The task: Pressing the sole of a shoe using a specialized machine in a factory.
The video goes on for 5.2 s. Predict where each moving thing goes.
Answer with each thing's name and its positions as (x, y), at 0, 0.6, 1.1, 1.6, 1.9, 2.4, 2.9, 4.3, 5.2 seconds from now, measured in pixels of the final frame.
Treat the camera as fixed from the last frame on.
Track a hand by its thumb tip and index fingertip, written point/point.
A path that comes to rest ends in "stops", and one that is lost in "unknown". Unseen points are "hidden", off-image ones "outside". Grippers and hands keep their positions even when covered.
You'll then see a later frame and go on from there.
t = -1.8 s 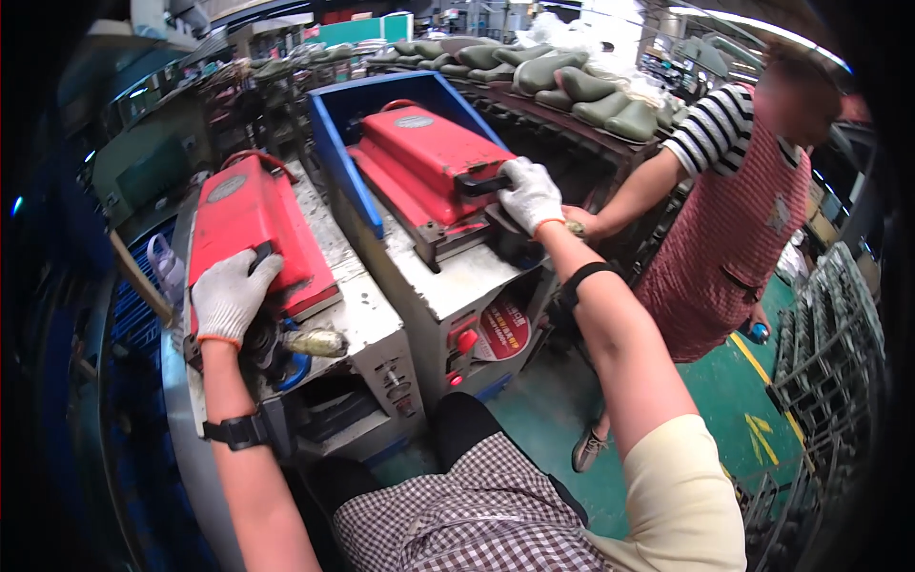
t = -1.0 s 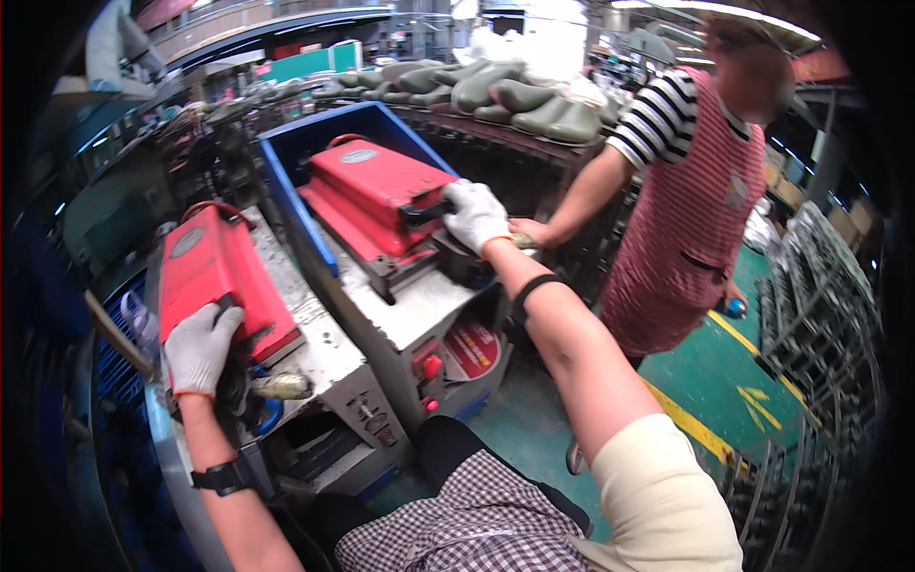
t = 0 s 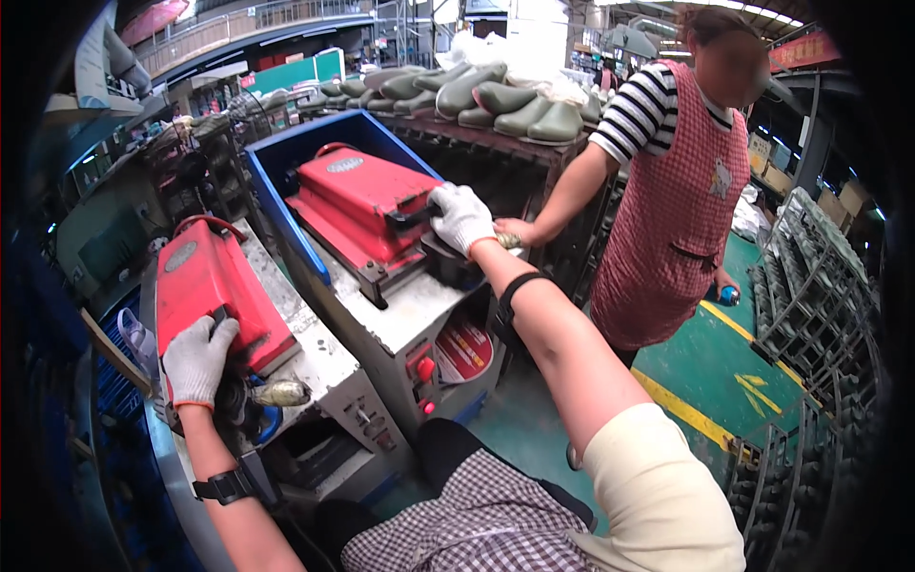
red press lid: (212, 297) (212, 299) (211, 300) (214, 299) (213, 297) (199, 306) (207, 307) (141, 224) (148, 237)
tape-wrapped locking lever: (279, 392) (279, 392) (279, 392) (279, 392) (279, 392) (249, 428) (225, 461) (231, 455) (231, 455)
black leather shoe on last: hidden hidden hidden hidden hidden hidden hidden (252, 322) (291, 400)
left hand: (233, 324)/(214, 338) (232, 332)/(213, 335) (232, 327)/(213, 336) (232, 325)/(213, 336) (232, 326)/(212, 336) (227, 334)/(220, 347) (232, 334)/(223, 333) (121, 355)/(106, 323) (294, 452)/(296, 439)
right hand: (436, 218)/(435, 206) (434, 219)/(430, 206) (434, 219)/(431, 206) (436, 218)/(433, 205) (434, 220)/(429, 205) (263, 396)/(246, 371) (233, 463)/(216, 431) (293, 298)/(272, 290) (372, 403)/(339, 394)

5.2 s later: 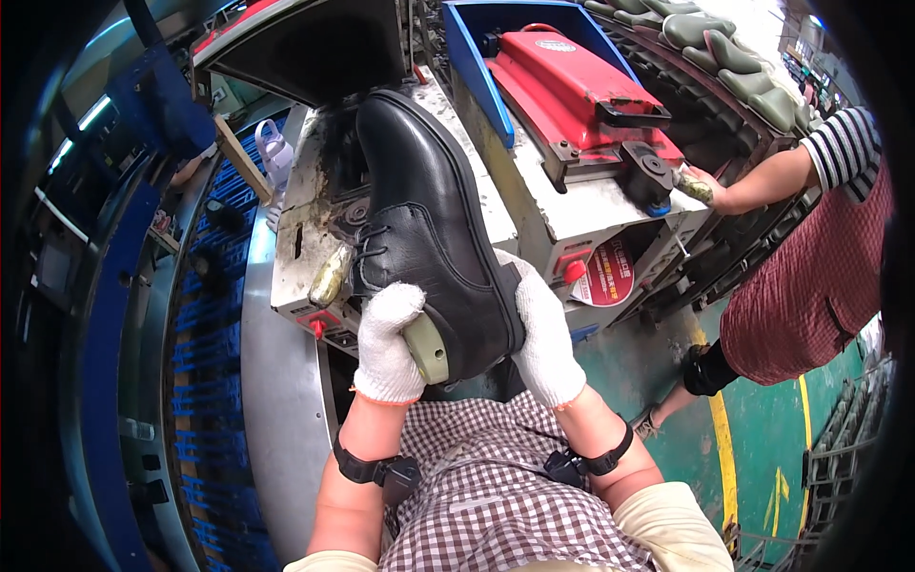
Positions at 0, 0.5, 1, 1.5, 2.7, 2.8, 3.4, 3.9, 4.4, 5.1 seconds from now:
red press lid: (307, 43) (307, 43) (307, 43) (307, 43) (307, 43) (307, 43) (307, 43) (313, 30) (332, 47) (354, 124)
black leather shoe on last: (432, 236) (289, 316) (208, 370) (179, 332) hidden hidden hidden hidden hidden hidden
black leather shoe on last: hidden hidden hidden hidden (193, 441) (194, 412) (317, 157) (364, 134) (346, 137) hidden
left hand: (407, 291)/(418, 278) (286, 391)/(287, 329) (189, 355)/(193, 356) (189, 334)/(175, 344) (203, 467)/(198, 447) (203, 450)/(196, 416) (275, 182)/(293, 171) (229, 9)/outside outside (383, 162)/(369, 168)
right hand: (520, 274)/(484, 252) (511, 273)/(492, 249) (485, 213)/(482, 201) (493, 217)/(493, 206) (467, 217)/(460, 204) (430, 207)/(415, 193) (339, 113)/(331, 125) (336, 146)/(364, 126) (364, 139)/(382, 119) (365, 263)/(329, 267)

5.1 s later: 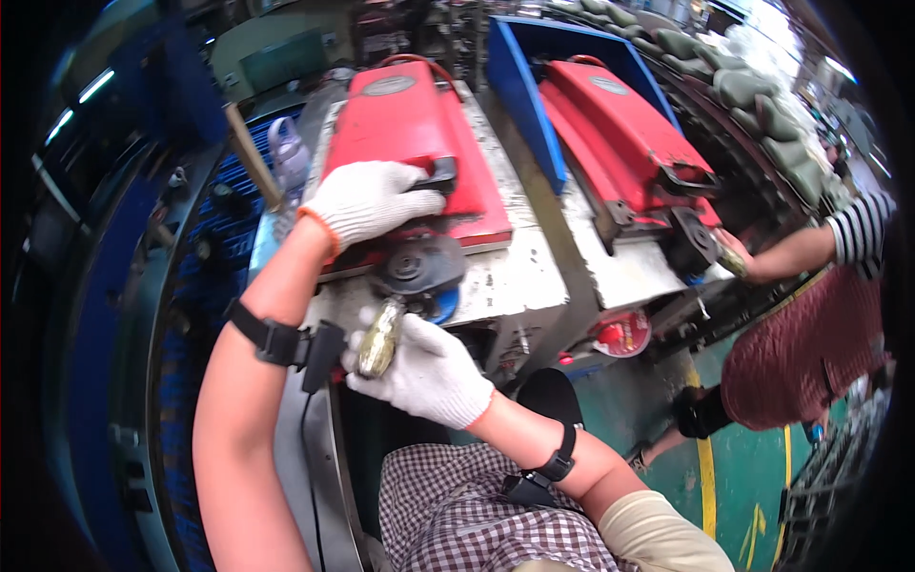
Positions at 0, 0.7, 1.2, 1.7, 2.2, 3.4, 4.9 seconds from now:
red press lid: (407, 150) (402, 169) stops
red press lid with blue guard: (622, 136) (622, 136) (624, 133) (683, 68) (667, 47) hidden hidden
tape-wrapped locking lever: (382, 336) (481, 292) stops
tape-wrapped locking lever: (728, 257) (721, 252) (695, 279) stops
black leather shoe on last: hidden hidden hidden (614, 150) (685, 165) (589, 383) (621, 411)
left hand: (435, 200)/(412, 201) (523, 173)/(510, 131) (631, 225)/(654, 198) (676, 46)/(684, 7) (679, 40)/outside (536, 394)/(563, 362) (599, 405)/(579, 324)
right hand: (407, 317)/(362, 314) (722, 241)/(718, 236) (685, 300)/(699, 262) (631, 173)/(641, 148) (732, 155)/(707, 156) (638, 424)/(609, 379) (632, 422)/(588, 427)

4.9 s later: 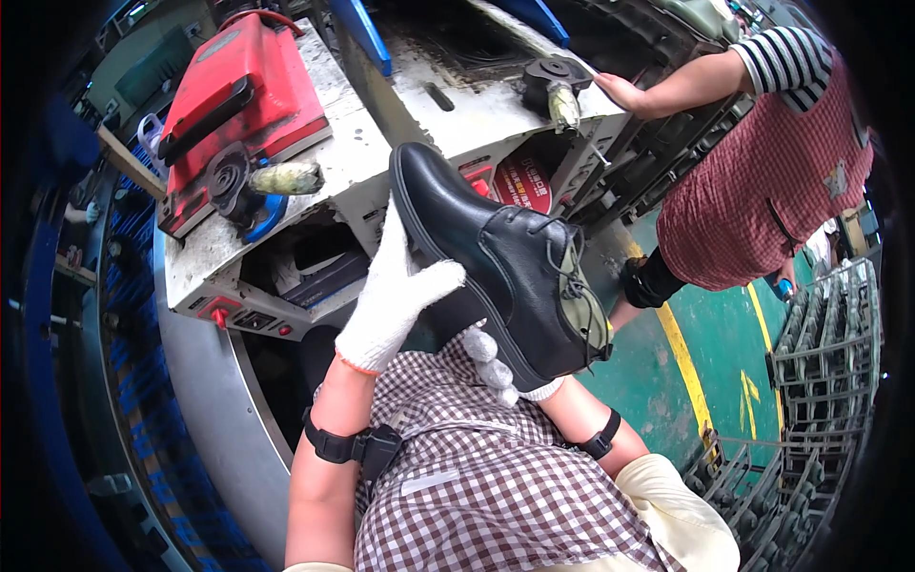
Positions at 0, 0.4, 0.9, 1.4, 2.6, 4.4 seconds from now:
red press lid: (240, 114) (240, 114) (240, 114) (240, 114) (240, 114) (242, 85)
black leather shoe on last: (503, 272) (506, 271) (456, 227) (187, 398) hidden hidden
left hand: (461, 266)/(423, 186) (462, 257)/(420, 184) (436, 306)/(430, 250) (188, 455)/(174, 395) (109, 275)/(96, 255) (253, 115)/(236, 117)
right hand: (532, 286)/(469, 299) (540, 279)/(468, 288) (525, 265)/(491, 222) (459, 250)/(438, 194) (317, 164)/(310, 130) (261, 187)/(261, 169)

